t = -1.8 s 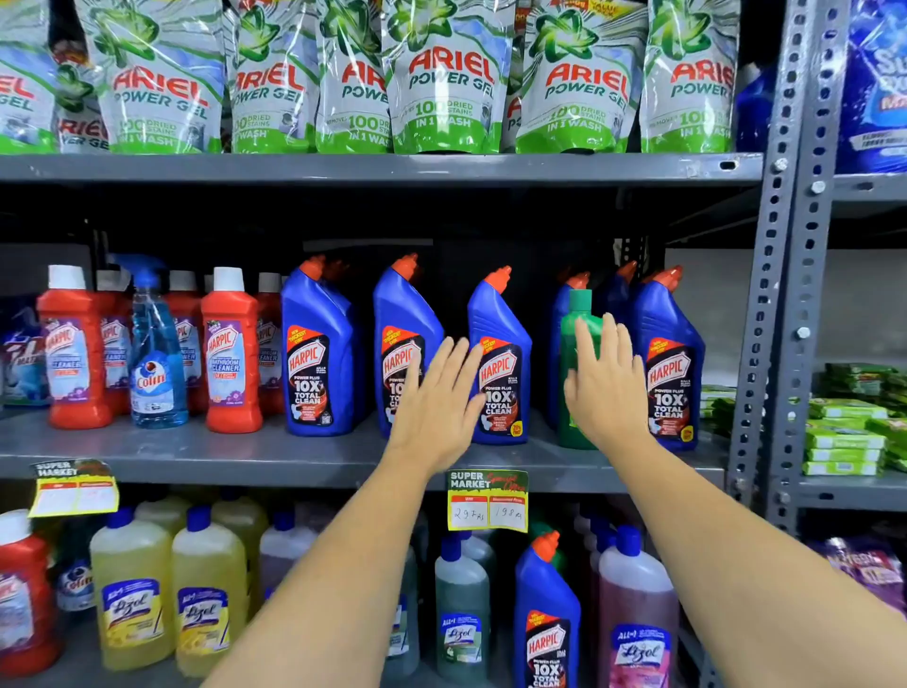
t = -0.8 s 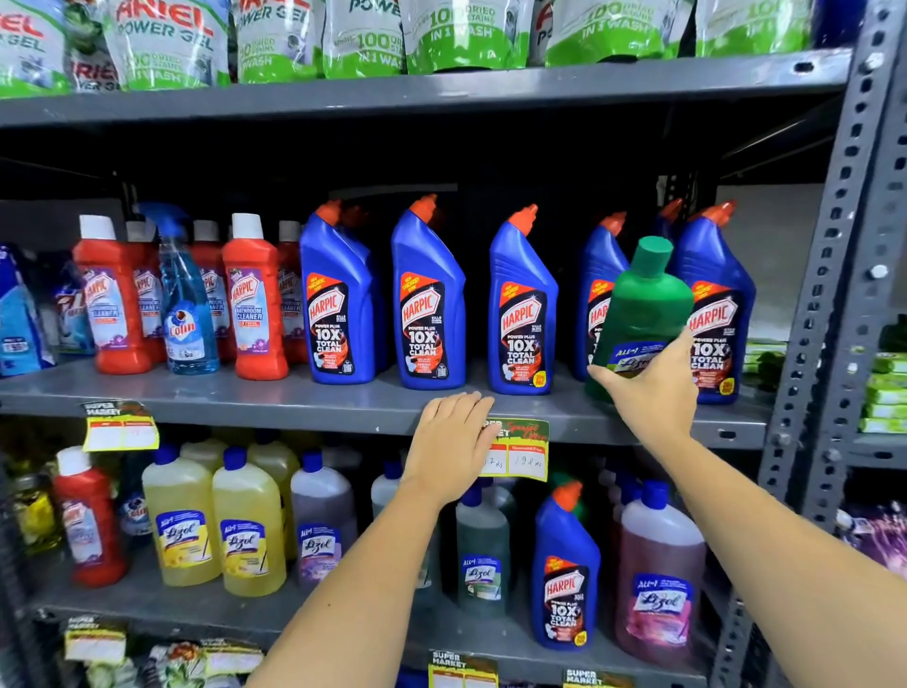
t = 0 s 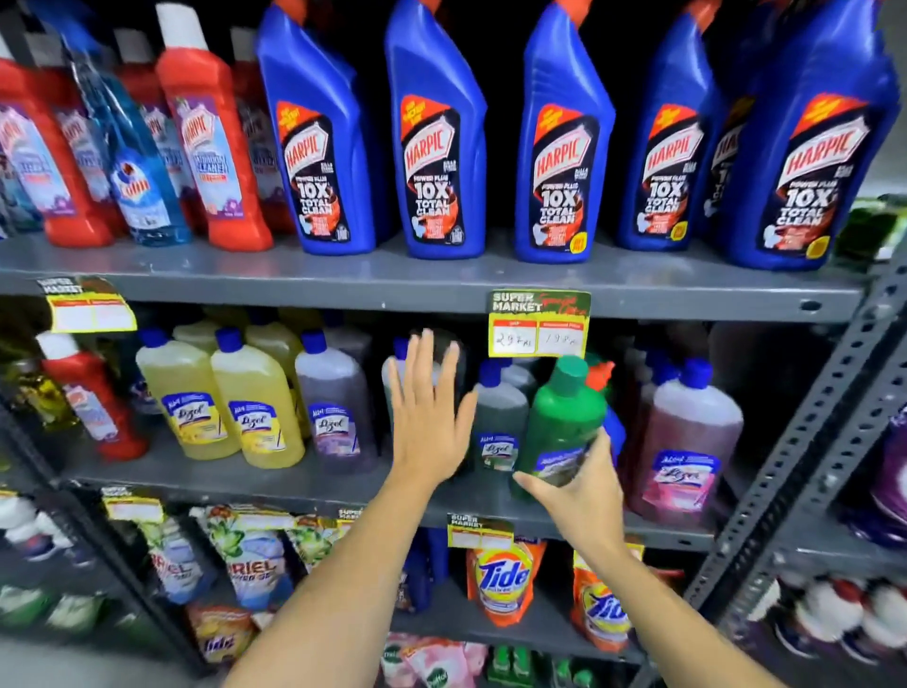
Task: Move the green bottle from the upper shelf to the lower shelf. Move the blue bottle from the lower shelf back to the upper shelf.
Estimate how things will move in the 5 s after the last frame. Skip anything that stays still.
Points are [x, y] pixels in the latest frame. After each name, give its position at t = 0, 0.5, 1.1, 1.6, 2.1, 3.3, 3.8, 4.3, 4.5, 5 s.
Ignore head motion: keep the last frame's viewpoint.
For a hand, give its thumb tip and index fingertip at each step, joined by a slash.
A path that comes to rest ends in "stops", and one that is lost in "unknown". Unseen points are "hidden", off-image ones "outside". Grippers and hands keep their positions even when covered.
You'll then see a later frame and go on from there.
green Lizol bottle: [561, 430] [498, 439] stops
blue Harpic bottle with orange cap: [609, 423] [609, 423] [583, 442] [593, 445] [755, 192] [691, 141] stops
left hand: [469, 389]/[450, 344] [459, 533]/[458, 491] [460, 547]/[462, 498] [461, 532]/[460, 480] [521, 271]/[523, 227] [514, 275]/[515, 268] [515, 274]/[515, 270] [515, 273]/[516, 270] [510, 269]/[509, 269] [457, 409]/[450, 381]
right hand: [512, 479]/[567, 426] [467, 481]/[520, 446] [559, 458]/[628, 453] [552, 463]/[613, 453] [642, 272]/[727, 250] [614, 232]/[738, 174] [616, 227]/[736, 175] [616, 226]/[739, 175] [634, 199]/[756, 171] [532, 397]/[562, 378]

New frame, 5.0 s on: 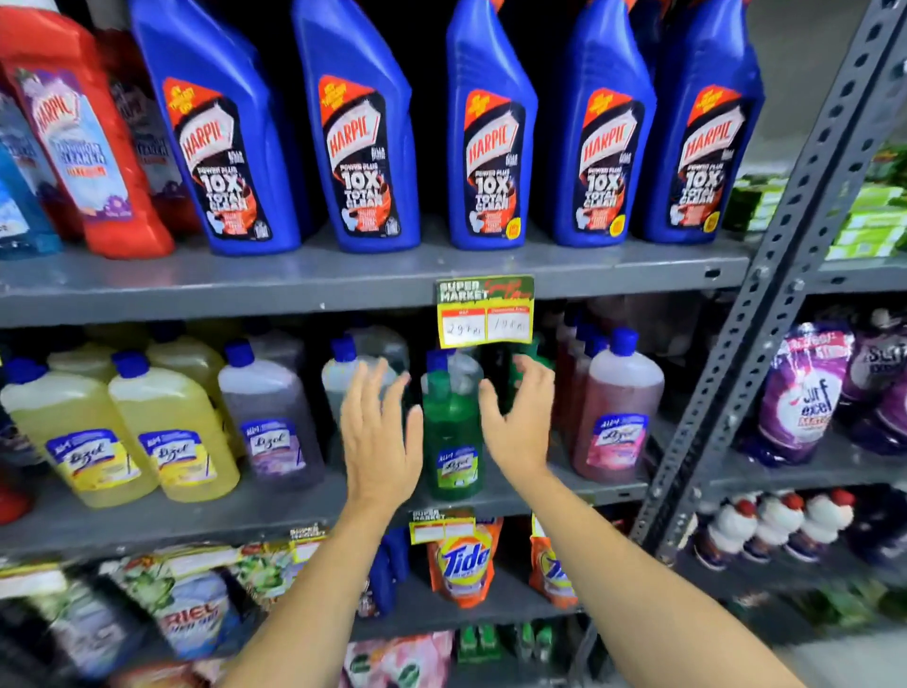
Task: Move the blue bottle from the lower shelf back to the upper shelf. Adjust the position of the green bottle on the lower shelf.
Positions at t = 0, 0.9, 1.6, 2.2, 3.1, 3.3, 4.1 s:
green Lizol bottle: [452, 437] [470, 431] [532, 420] [536, 418] [538, 435] [538, 435] hidden
left hand: [412, 405]/[401, 378] [422, 530]/[414, 491] [429, 529]/[415, 516] [428, 533]/[412, 527] [382, 370]/[371, 319] [274, 321]/[259, 262] outside
right hand: [484, 384]/[509, 361] [442, 456]/[501, 404] [504, 446]/[560, 396] [510, 446]/[561, 394] [489, 319]/[516, 263] [393, 242]/[419, 166] outside

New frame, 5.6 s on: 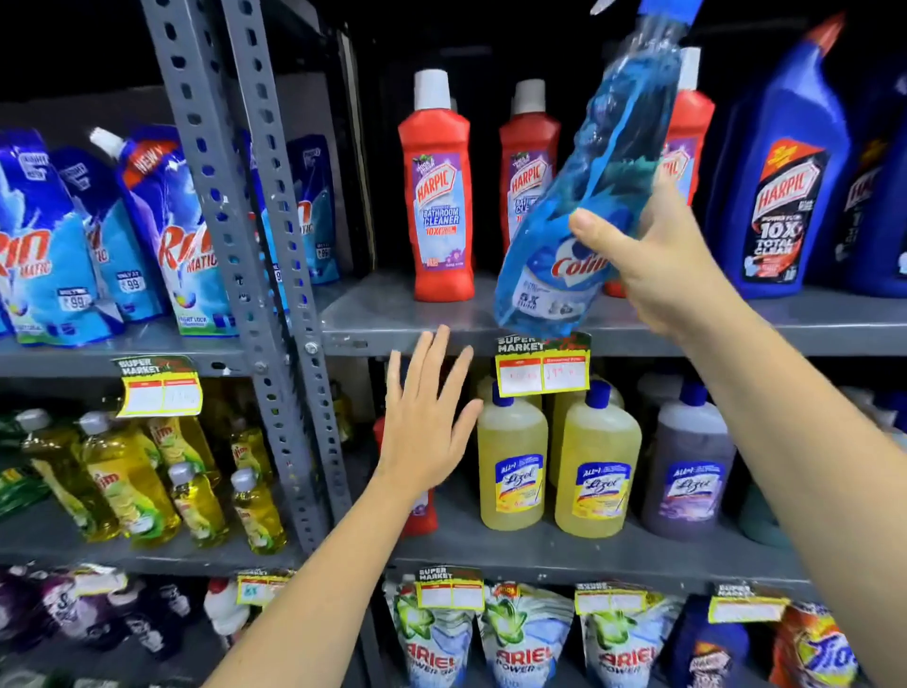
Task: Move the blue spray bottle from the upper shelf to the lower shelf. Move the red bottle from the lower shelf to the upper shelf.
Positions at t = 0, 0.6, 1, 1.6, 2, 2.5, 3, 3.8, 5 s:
blue Colin spray bottle: [595, 177] [497, 466] [496, 471] stops
red Harpic bottle with white cap: [415, 499] [415, 499] [415, 499] [415, 499] [415, 499] [405, 466] [458, 315] [541, 194] [534, 191]
left hand: [474, 395]/[463, 349] [448, 582]/[437, 540] [447, 589]/[435, 543] [449, 591]/[436, 542] [447, 589]/[434, 553] [442, 590]/[433, 548] [432, 495]/[434, 460] [481, 351]/[462, 319] [481, 358]/[465, 317]
right hand: [567, 217]/[591, 185] [491, 500]/[502, 456] [489, 502]/[507, 471] [483, 499]/[526, 470] [425, 483]/[433, 454] [401, 477]/[421, 454] [451, 360]/[466, 327] [536, 217]/[560, 193] [531, 279]/[536, 255]

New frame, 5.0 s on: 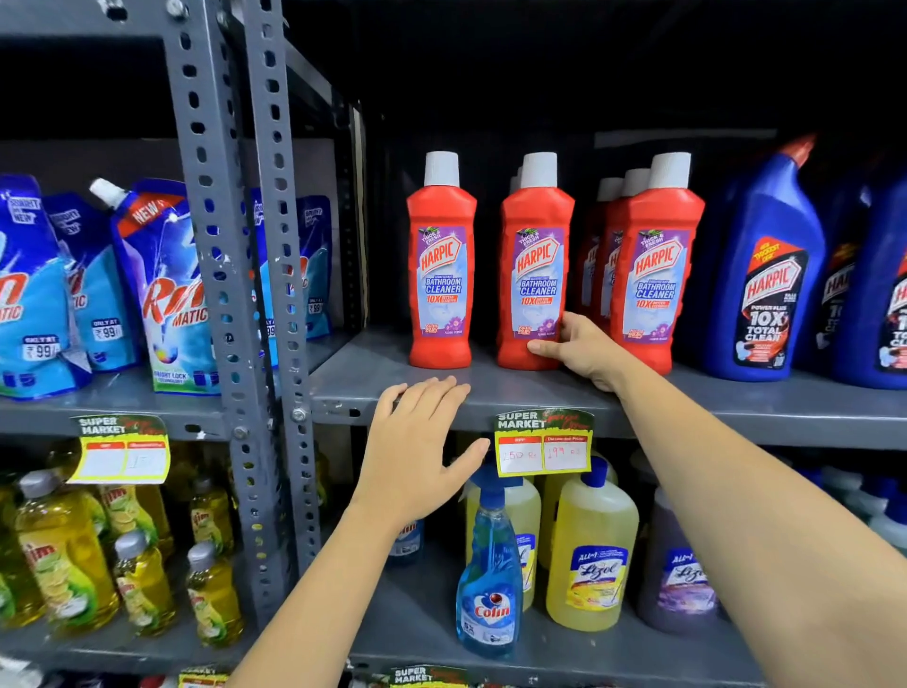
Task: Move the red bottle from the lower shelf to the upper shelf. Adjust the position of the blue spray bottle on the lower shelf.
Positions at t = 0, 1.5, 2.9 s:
blue Colin spray bottle: [490, 567] [490, 557] [399, 525]
left hand: [481, 435]/[464, 389] outside/[405, 663] outside/[407, 639]
right hand: [529, 350]/[533, 325] [491, 612]/[507, 576] [403, 587]/[413, 549]

